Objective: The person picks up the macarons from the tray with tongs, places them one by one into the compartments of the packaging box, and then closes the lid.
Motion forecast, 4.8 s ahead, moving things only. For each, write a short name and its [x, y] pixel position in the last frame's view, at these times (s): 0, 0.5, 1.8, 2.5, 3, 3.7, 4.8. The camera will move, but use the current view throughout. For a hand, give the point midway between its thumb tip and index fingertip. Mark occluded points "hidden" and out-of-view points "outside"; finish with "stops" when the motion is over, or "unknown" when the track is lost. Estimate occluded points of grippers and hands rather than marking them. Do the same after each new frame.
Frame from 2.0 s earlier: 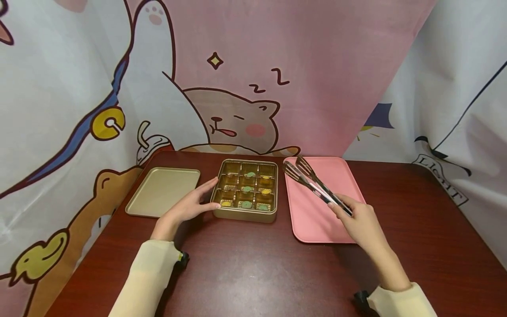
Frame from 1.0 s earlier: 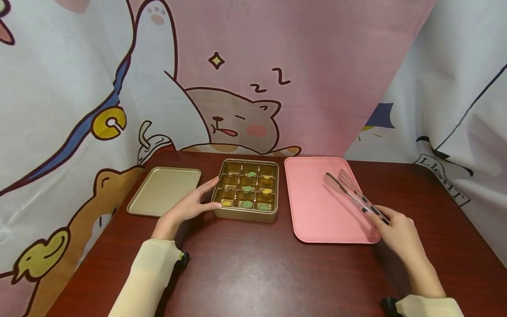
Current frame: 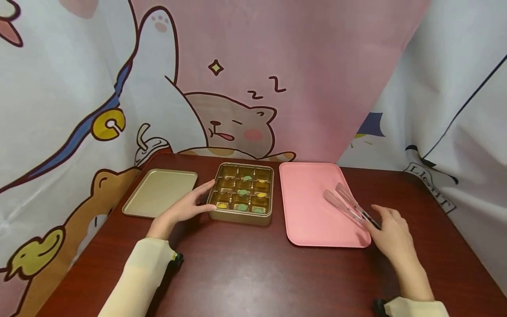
square gold tin lid: [160, 193] [160, 193] [162, 195] [157, 199] [160, 200] [166, 182] [227, 158]
left hand: [220, 193] [168, 177] [137, 198] [134, 202] [136, 203] [136, 179] [189, 160]
right hand: [371, 214] [240, 210] [186, 214] [188, 212] [191, 210] [210, 193] [267, 174]

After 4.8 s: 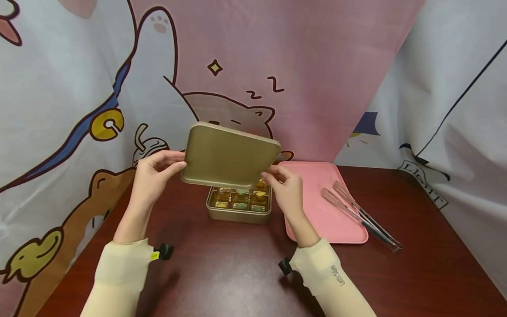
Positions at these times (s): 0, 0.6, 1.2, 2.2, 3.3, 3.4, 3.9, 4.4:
square gold tin lid: [230, 157] [234, 162] [239, 174] [241, 186] stops
left hand: [190, 159] [198, 160] [214, 170] [219, 184] stops
right hand: [268, 172] [283, 166] [276, 178] [276, 190] stops

